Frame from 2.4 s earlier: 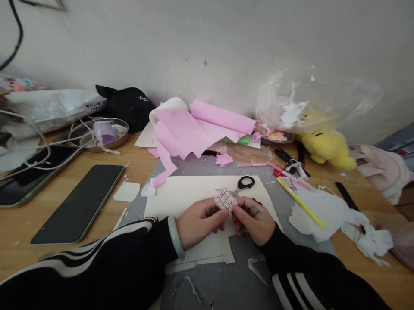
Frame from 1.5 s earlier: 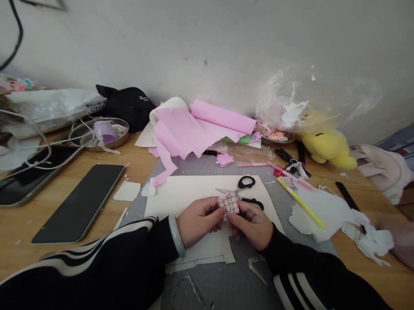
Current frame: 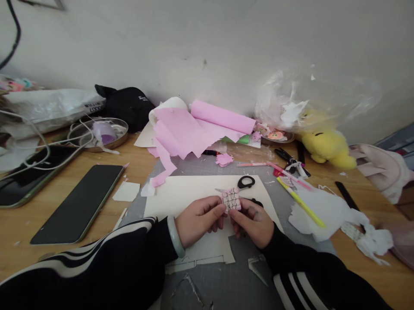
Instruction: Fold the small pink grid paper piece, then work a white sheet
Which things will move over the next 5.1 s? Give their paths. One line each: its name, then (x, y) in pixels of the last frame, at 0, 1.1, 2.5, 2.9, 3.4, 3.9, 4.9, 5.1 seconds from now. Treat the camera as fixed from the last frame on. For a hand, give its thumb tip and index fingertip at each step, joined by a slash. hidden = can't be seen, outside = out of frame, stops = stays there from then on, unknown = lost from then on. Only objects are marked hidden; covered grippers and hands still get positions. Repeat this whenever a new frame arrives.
left hand: (227, 207)/(226, 217) (227, 216)/(227, 217) (230, 213)/(229, 216) (231, 214)/(232, 215) (231, 214)/(231, 215) (230, 214)/(231, 216) stops

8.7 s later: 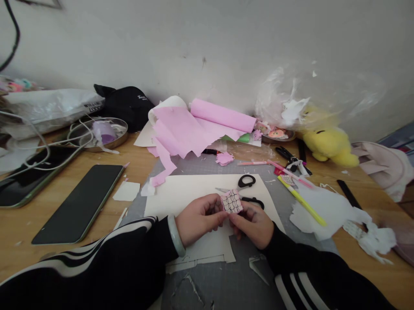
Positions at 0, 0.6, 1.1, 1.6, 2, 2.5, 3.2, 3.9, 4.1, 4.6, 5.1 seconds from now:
small pink grid paper piece: (232, 202) (232, 202) (232, 203) (233, 206) (233, 208) (233, 209) (234, 215) (234, 215) (234, 216) (234, 216) (233, 219)

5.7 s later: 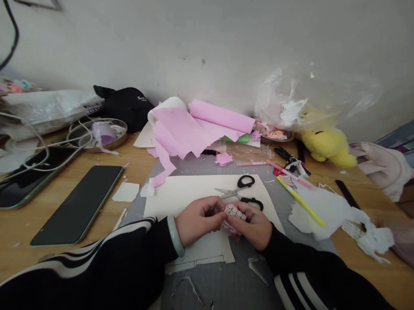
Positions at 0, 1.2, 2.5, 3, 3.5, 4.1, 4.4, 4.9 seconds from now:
left hand: (229, 213)/(223, 217) (229, 213)/(224, 217) (228, 209)/(225, 217) (230, 215)/(224, 218) (229, 210)/(223, 218) (227, 207)/(223, 216) (229, 210)/(221, 217) (221, 197)/(220, 212)
right hand: (225, 215)/(224, 214) (225, 217)/(224, 213) (227, 222)/(228, 221) stops

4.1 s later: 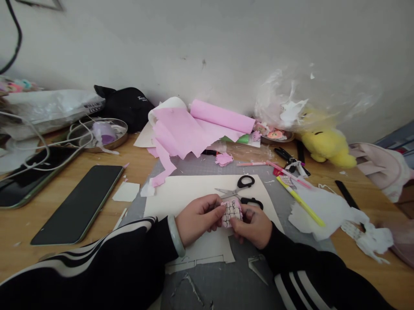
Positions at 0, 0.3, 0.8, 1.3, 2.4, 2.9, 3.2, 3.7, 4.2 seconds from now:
left hand: (227, 206)/(223, 215) (229, 209)/(221, 216) (222, 196)/(220, 212) (224, 201)/(221, 209) (221, 198)/(218, 206) (224, 199)/(223, 206) (225, 198)/(223, 209) (224, 197)/(222, 210) (225, 199)/(221, 213)

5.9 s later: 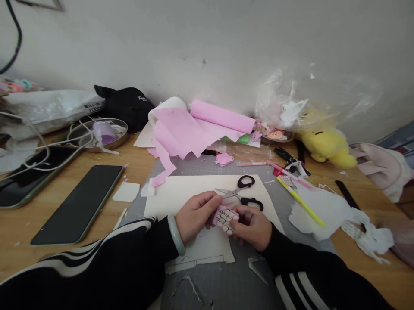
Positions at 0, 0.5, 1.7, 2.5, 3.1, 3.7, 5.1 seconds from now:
small pink grid paper piece: (225, 220) (226, 220) (230, 220) (235, 222) (233, 224) (232, 225) (229, 228)
left hand: (224, 199)/(221, 212) (225, 203)/(220, 211) (225, 203)/(221, 216) (230, 219)/(224, 220) (231, 212)/(226, 219) (229, 208)/(225, 218) (230, 212)/(224, 218)
right hand: (228, 223)/(228, 222) (228, 224)/(227, 224) (229, 211)/(229, 214) (229, 214)/(231, 214) (228, 216)/(231, 217) (228, 218)/(230, 218) (226, 220)/(230, 220)

